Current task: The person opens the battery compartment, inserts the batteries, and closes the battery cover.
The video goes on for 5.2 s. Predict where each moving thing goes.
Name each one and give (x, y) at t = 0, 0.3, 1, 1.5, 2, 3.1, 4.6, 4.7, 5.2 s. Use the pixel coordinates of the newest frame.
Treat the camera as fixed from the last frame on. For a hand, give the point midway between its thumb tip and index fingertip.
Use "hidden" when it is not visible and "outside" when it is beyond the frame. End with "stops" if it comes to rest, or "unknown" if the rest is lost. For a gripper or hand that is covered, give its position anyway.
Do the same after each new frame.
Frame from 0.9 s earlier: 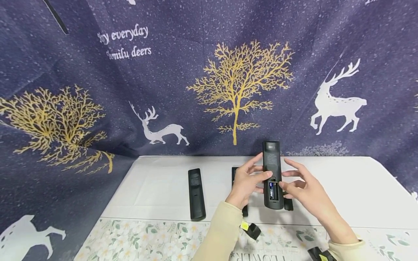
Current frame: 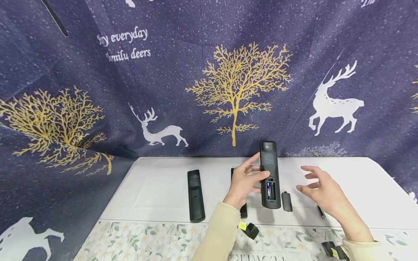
blue and silver battery: (321, 211) (321, 211) (321, 211) (321, 211) (321, 209) (320, 207) (316, 203) (317, 203) (310, 197)
right hand: (300, 177) (304, 181) (318, 190) (320, 205) (319, 207) (321, 207) (319, 205) (319, 205) (312, 199)

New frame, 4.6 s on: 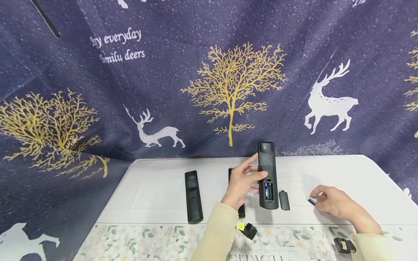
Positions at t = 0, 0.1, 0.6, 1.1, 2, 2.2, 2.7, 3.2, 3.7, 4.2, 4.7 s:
blue and silver battery: (313, 202) (313, 201) (306, 195) (292, 186) (280, 186) (276, 186) (268, 189) stops
right hand: (316, 203) (316, 203) (309, 197) (292, 187) (282, 193) (279, 195) (271, 198) (266, 196) (268, 187) (270, 178) (271, 177)

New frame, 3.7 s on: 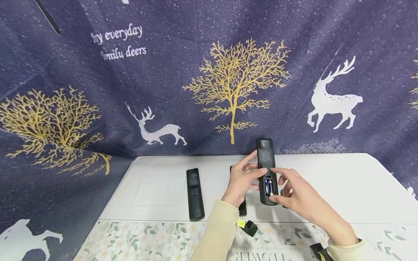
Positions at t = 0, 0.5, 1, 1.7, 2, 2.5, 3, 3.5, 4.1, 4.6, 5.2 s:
right hand: (270, 185) (272, 177) (273, 176) (274, 173) (276, 173) (275, 174) (280, 171) (284, 183) (287, 194) (285, 197) (282, 192)

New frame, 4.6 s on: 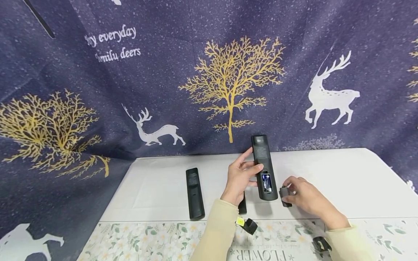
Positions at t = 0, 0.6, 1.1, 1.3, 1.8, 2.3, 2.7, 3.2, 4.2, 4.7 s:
black battery cover: (285, 196) (284, 194) (283, 184) (283, 181) (283, 178) (280, 179) (273, 182) (270, 184) stops
right hand: (284, 194) (281, 190) (281, 179) (282, 176) (282, 172) (279, 173) (273, 176) (270, 177) (270, 174) (274, 165)

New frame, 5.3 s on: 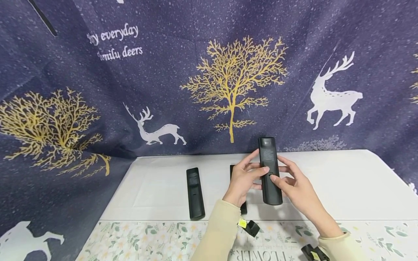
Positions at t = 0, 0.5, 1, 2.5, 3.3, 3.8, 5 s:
black remote control: (270, 171) (271, 171) (270, 172) (277, 190) (278, 192) stops
black battery cover: (272, 187) (273, 187) (272, 188) (278, 205) stops
left hand: (264, 159) (264, 159) (264, 160) (274, 183) (274, 185) stops
right hand: (275, 166) (275, 166) (276, 170) (281, 185) (282, 188) stops

